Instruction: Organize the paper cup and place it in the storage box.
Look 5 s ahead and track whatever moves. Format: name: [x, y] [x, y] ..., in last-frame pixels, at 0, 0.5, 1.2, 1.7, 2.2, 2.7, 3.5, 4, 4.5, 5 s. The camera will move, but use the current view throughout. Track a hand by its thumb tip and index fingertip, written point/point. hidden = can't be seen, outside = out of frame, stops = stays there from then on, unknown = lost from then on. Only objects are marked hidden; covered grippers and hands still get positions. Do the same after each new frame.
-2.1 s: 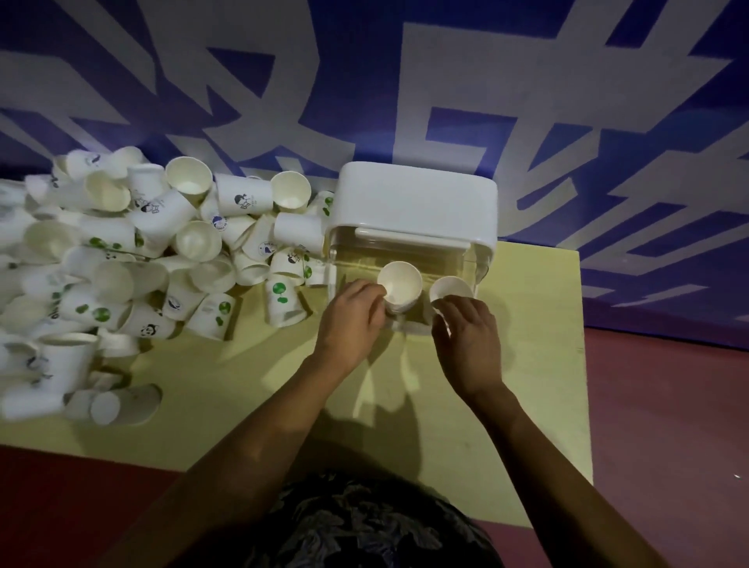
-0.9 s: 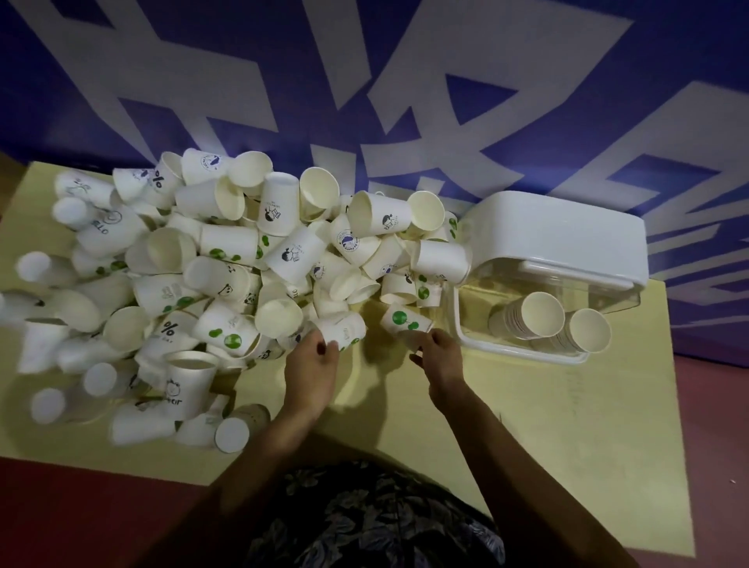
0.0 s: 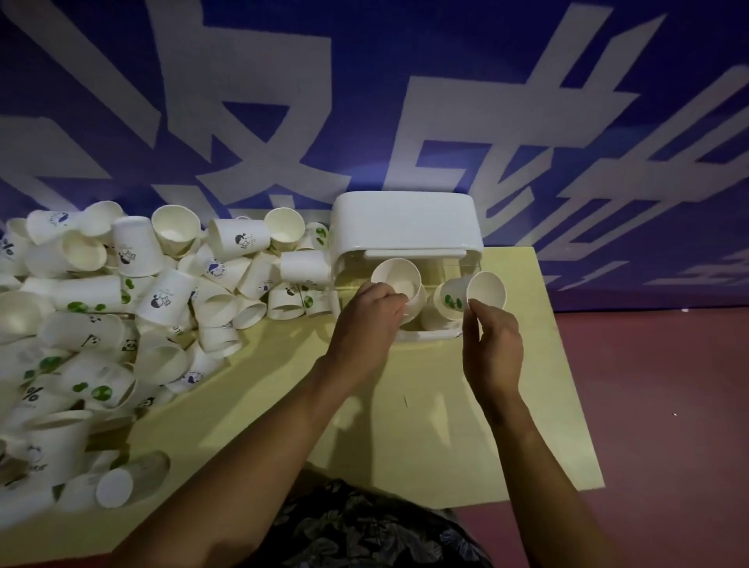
white paper cup with green leaves: [397, 285] [409, 302] [409, 299] [409, 299] [409, 299] [409, 299] hidden hidden hidden hidden
white paper cup with green circles: [472, 294] [457, 301] [450, 302] [450, 302] [450, 302] [450, 302] hidden hidden hidden hidden
white paper cup with blue emblem: [214, 305] [214, 305] [214, 305] [214, 305] [206, 300] [238, 274] [410, 289] [409, 297] stops
white paper cup: [305, 267] [305, 267] [305, 267] [305, 267] [293, 262] [324, 285] [469, 294] [452, 297] stops
white paper cup with cartoon figure: [165, 297] [165, 297] [165, 297] [165, 297] [165, 297] [165, 297] [165, 297] [165, 297] [165, 297] [188, 290]
left hand: [398, 307]/[403, 304] [409, 316]/[414, 323] [318, 326]/[322, 324] [221, 296]/[238, 307] [206, 306]/[206, 310] [227, 295]/[227, 302] [409, 310]/[410, 315] [419, 309]/[420, 308] [262, 314]/[265, 312] [185, 299]/[181, 297]
right hand: [472, 314]/[468, 312] [461, 323]/[458, 332] [376, 313]/[368, 307] [315, 293]/[315, 291] [298, 280]/[296, 289] [335, 298]/[333, 307] [471, 319]/[464, 313] [455, 320]/[452, 323] [343, 318]/[337, 322] [266, 279]/[272, 260]

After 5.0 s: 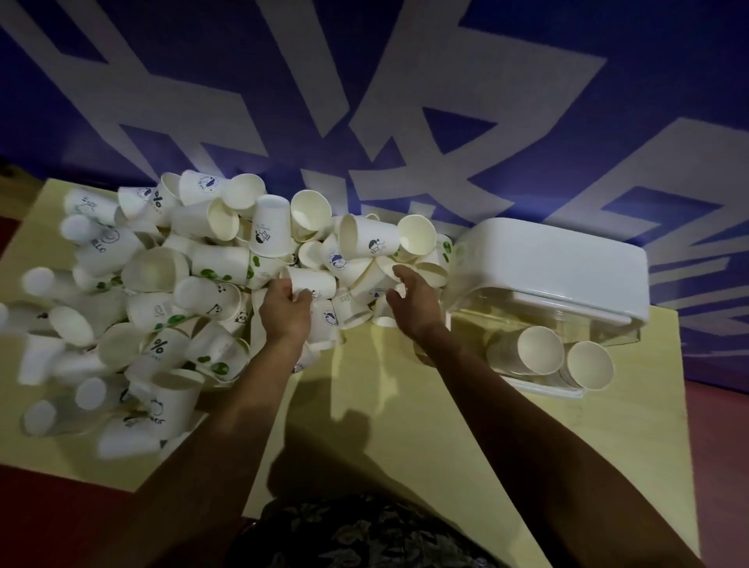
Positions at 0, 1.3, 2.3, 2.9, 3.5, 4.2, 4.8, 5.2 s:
white paper cup with cartoon figure: [309, 283] [554, 350] [545, 346] [545, 346] [545, 346] hidden hidden hidden
white paper cup with small print: [377, 279] [628, 375] [592, 366] [592, 366] [592, 366] [592, 366] hidden hidden
white paper cup with blue emblem: [322, 324] [322, 324] [322, 324] [322, 324] [316, 318] [495, 331] [555, 348] [536, 347]
white paper cup with green leaves: [421, 311] [421, 311] [421, 311] [421, 311] [413, 314] [549, 355] [604, 369] [590, 365]
left hand: [307, 293]/[301, 288] [556, 381]/[563, 373] [441, 355]/[449, 355] [334, 331]/[344, 344] [315, 328]/[315, 333] [493, 353]/[494, 342] [550, 375]/[559, 381] [541, 372]/[542, 376]
right hand: [390, 292]/[396, 271] [628, 411]/[623, 404] [534, 373]/[520, 369] [419, 337]/[413, 330] [419, 318]/[414, 314] [555, 383]/[559, 378] [607, 401]/[596, 392] [592, 397]/[581, 392]

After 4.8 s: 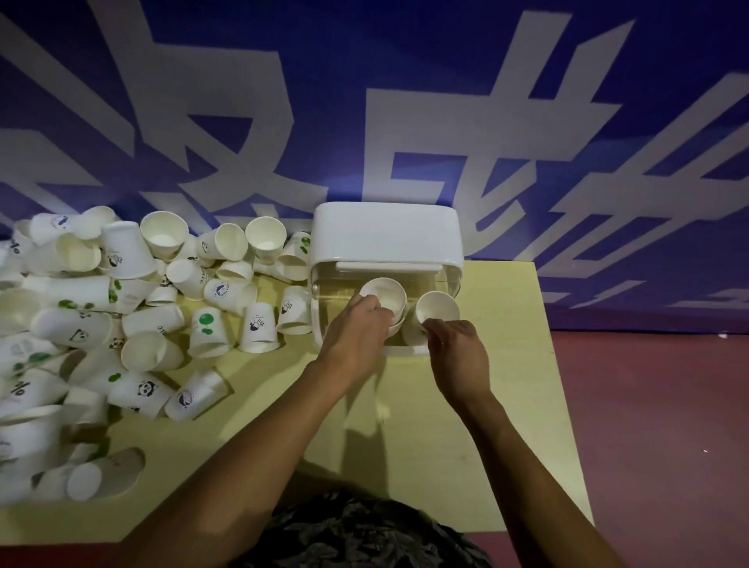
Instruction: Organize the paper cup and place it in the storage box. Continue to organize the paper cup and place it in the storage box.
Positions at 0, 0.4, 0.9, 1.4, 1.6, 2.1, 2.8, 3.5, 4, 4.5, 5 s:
white paper cup with cartoon figure: [259, 327] [259, 327] [259, 327] [259, 327] [259, 327] [235, 324] [311, 298] [383, 291] [381, 301] hidden hidden
white paper cup with dark print: [295, 310] [295, 310] [295, 310] [295, 310] [295, 310] [290, 305] [397, 306] [442, 309] [428, 314] hidden hidden
stack of white paper cups: [385, 320] [385, 320] [385, 320] [385, 320] [385, 320] [385, 320] [385, 320] [385, 320] [378, 310] [378, 300] [372, 287]
stack of white paper cups: [420, 330] [420, 330] [420, 330] [420, 330] [420, 330] [420, 330] [420, 330] [420, 330] [425, 321] [425, 303] [420, 284]
left hand: [375, 325]/[384, 329] [382, 328]/[387, 332] [304, 350]/[310, 345] [241, 342]/[242, 331] [239, 328]/[243, 328] [216, 331]/[209, 322] [293, 311]/[299, 300] [371, 330]/[382, 320] [387, 317]/[390, 312] [379, 299]/[361, 296] [383, 277]/[384, 276]
right hand: [436, 339]/[426, 334] [432, 341]/[422, 339] [373, 347]/[366, 336] [289, 354]/[285, 346] [279, 334]/[280, 326] [280, 319]/[280, 318] [391, 331]/[395, 319] [439, 333]/[432, 328] [430, 330]/[429, 319] [426, 313]/[423, 302] [422, 269]/[422, 264]

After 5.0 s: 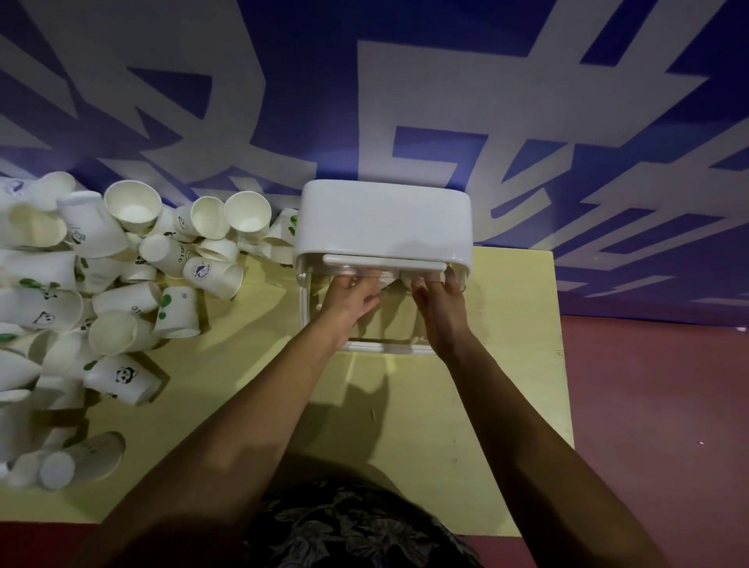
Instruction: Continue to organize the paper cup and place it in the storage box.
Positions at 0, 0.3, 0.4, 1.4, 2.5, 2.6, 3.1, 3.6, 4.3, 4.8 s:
white paper cup with dark lettering: [81, 461] [81, 461] [81, 461] [84, 457] [207, 370] [222, 357] [360, 303] [368, 322] stops
white paper cup with blue emblem: [176, 474] [176, 474] [176, 474] [148, 480] [238, 392] [275, 380] [425, 319] [418, 324] [412, 325] [412, 325]
white paper cup with panda: [122, 379] [122, 379] [122, 379] [122, 379] [122, 379] [122, 379] [122, 379] [122, 379] [133, 382] [141, 384]
left hand: [378, 272]/[380, 270] [330, 334]/[326, 322] [294, 361]/[294, 346] [66, 488]/[58, 451] [169, 394]/[176, 392] [196, 378]/[202, 376] [356, 332]/[363, 327] [371, 338]/[378, 329] [134, 380]/[114, 360] [113, 393]/[108, 364]
right hand: [424, 265]/[425, 258] [394, 328]/[393, 324] [371, 357]/[367, 353] [152, 485]/[158, 485] [241, 404]/[240, 433] [278, 395]/[277, 412] [420, 341]/[412, 345] [420, 349]/[410, 334] [232, 368]/[227, 367] [206, 305]/[221, 295]

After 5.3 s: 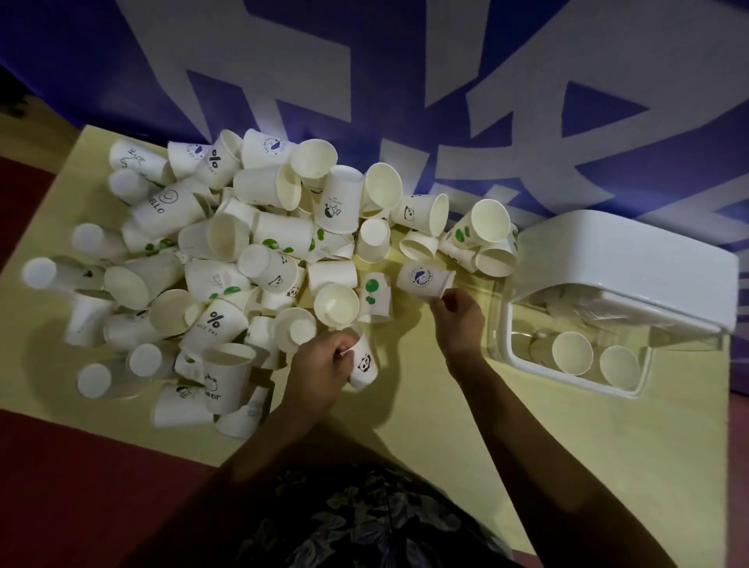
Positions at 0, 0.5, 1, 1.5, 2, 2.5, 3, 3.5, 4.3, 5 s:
white paper cup with panda: [359, 361] [462, 335] [605, 352] [567, 349] [570, 348] [570, 348] [570, 348] [570, 348] hidden hidden
white paper cup with blue emblem: [425, 281] [524, 343] [683, 383] [630, 367] [628, 366] [628, 366] [628, 366] [628, 366] [628, 366] hidden
white paper cup with dark print: [336, 306] [336, 306] [336, 306] [336, 306] [336, 306] [336, 306] [344, 302] [392, 309] [602, 343] [576, 349]
white paper cup with green circles: [374, 296] [374, 296] [374, 296] [374, 296] [374, 296] [374, 296] [381, 295] [454, 312] [678, 375] [636, 363]
left hand: [350, 355]/[355, 347] [471, 358]/[471, 357] [617, 385]/[625, 376] [582, 367]/[580, 369] [500, 370]/[505, 367] [360, 338]/[356, 315] [351, 319]/[355, 310] [391, 329]/[397, 317] [620, 375]/[618, 371] [590, 373]/[588, 360]
right hand: [434, 301]/[434, 302] [533, 369]/[533, 358] [677, 411]/[675, 396] [635, 400]/[621, 385] [574, 379]/[566, 371] [418, 358]/[411, 355] [385, 310]/[383, 314] [465, 332]/[464, 332] [681, 406]/[678, 390] [626, 391]/[619, 386]

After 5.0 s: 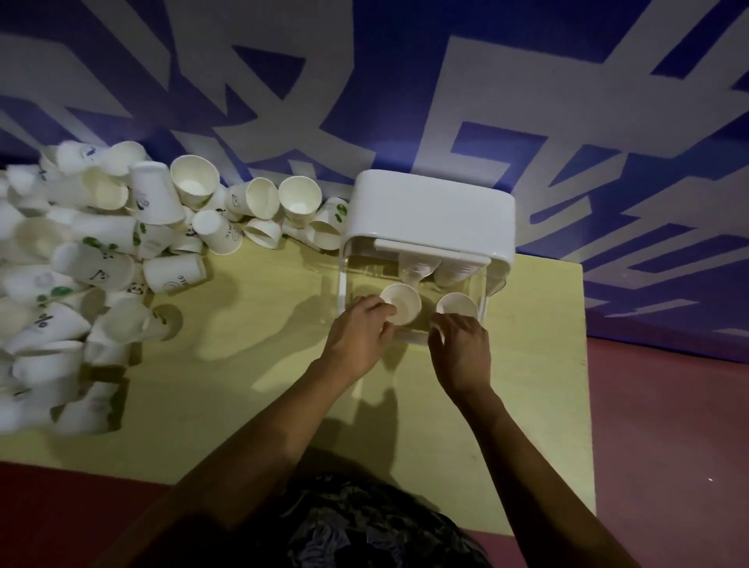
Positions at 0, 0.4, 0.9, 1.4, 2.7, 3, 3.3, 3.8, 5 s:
white paper cup with black lettering: [49, 371] [49, 371] [49, 361] [49, 350] [382, 299] [400, 300] [402, 305] stops
white paper cup with green leaves: [131, 321] [131, 321] [131, 321] [135, 325] [450, 314] [471, 314] [460, 314] [450, 320] hidden
white paper cup with cartoon figure: [33, 419] [33, 419] [33, 419] [33, 419] [33, 419] [33, 419] [33, 419] [33, 419] [68, 424]
left hand: [390, 321]/[395, 310] [224, 351]/[233, 337] [25, 374]/[30, 340] [22, 349]/[42, 335] [378, 321]/[387, 316] [401, 315]/[406, 317] [398, 326]/[410, 322] [314, 357]/[322, 345] outside
right hand: [438, 336]/[432, 332] [303, 354]/[298, 341] [124, 378]/[114, 355] [124, 342]/[128, 340] [446, 341]/[441, 332] [469, 340]/[460, 342] [462, 341]/[452, 345] [369, 370]/[366, 356] [82, 424]/[79, 430]

